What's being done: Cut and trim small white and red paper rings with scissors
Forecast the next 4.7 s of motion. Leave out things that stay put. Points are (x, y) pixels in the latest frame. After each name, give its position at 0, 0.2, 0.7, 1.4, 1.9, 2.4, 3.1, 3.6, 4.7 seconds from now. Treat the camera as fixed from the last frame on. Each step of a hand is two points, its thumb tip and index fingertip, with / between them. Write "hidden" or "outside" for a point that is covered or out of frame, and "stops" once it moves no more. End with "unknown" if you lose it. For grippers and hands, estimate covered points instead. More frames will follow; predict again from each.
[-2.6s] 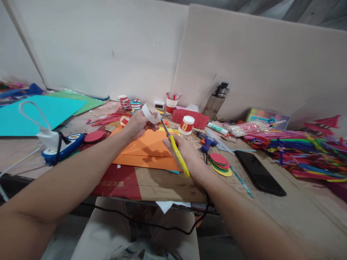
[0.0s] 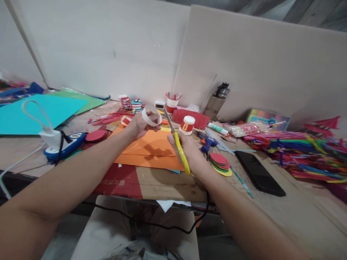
white paper ring: (152, 116) (153, 118) (157, 126) (156, 118) (156, 116) stops
left hand: (162, 115)/(158, 118) (163, 116)/(159, 120) (170, 124)/(166, 128) (164, 119)/(160, 120) stops
right hand: (166, 137)/(173, 143) (168, 137)/(175, 142) (173, 131)/(176, 135) (166, 137)/(173, 143) (165, 137)/(170, 142) (165, 137)/(171, 144) (165, 138)/(170, 143) (165, 138)/(171, 144) (164, 136)/(173, 145)

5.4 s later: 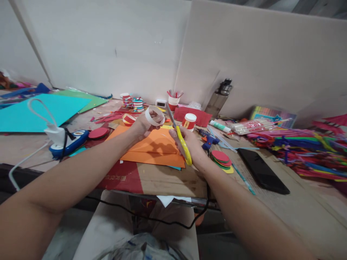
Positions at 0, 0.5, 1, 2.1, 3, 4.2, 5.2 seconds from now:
yellow-handled scissors: (178, 131) (187, 124) (187, 123) (194, 121) (199, 122) (197, 123) (191, 124)
white paper ring: (155, 116) (164, 123) (169, 126) (172, 126) (179, 120) (177, 123) (181, 130)
left hand: (166, 117)/(161, 117) (170, 130)/(170, 128) (168, 135)/(169, 133) (168, 116)/(169, 121) (161, 139)/(163, 140) (172, 124)/(170, 129) (178, 136)/(175, 138)
right hand: (169, 132)/(173, 136) (171, 130)/(179, 123) (173, 130)/(178, 119) (181, 123)/(187, 119) (185, 123)/(192, 118) (182, 124)/(190, 120) (178, 127)/(185, 120)

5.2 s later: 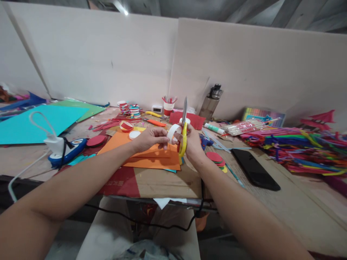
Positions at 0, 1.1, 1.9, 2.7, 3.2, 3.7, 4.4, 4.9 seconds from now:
yellow-handled scissors: (184, 128) (185, 125) (194, 124) (186, 128) (180, 132) (176, 134) (169, 136) (168, 136)
white paper ring: (175, 134) (171, 131) (172, 129) (173, 127) (161, 137) (154, 126) (152, 121) (152, 121)
left hand: (172, 140)/(169, 142) (166, 125)/(164, 128) (168, 135)/(166, 137) (169, 140)/(172, 133) (169, 132)/(168, 131) (162, 122)/(157, 126) (157, 119)/(154, 120) (157, 118)/(153, 121)
right hand: (172, 131)/(178, 124) (171, 132)/(176, 125) (180, 125)/(187, 121) (172, 130)/(182, 126) (166, 136)/(171, 133) unknown

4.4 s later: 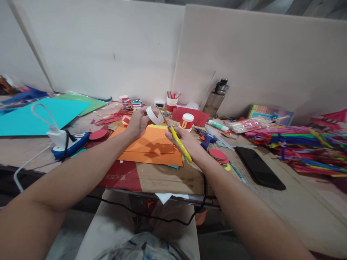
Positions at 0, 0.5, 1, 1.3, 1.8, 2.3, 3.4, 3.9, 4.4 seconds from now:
left hand: (160, 113)/(157, 115) (161, 112)/(156, 116) (161, 114)/(154, 115) (159, 115)/(151, 115) (160, 118)/(153, 116) (158, 120)/(155, 116) (158, 118)/(156, 116) (158, 113)/(155, 114) (161, 114)/(155, 118)

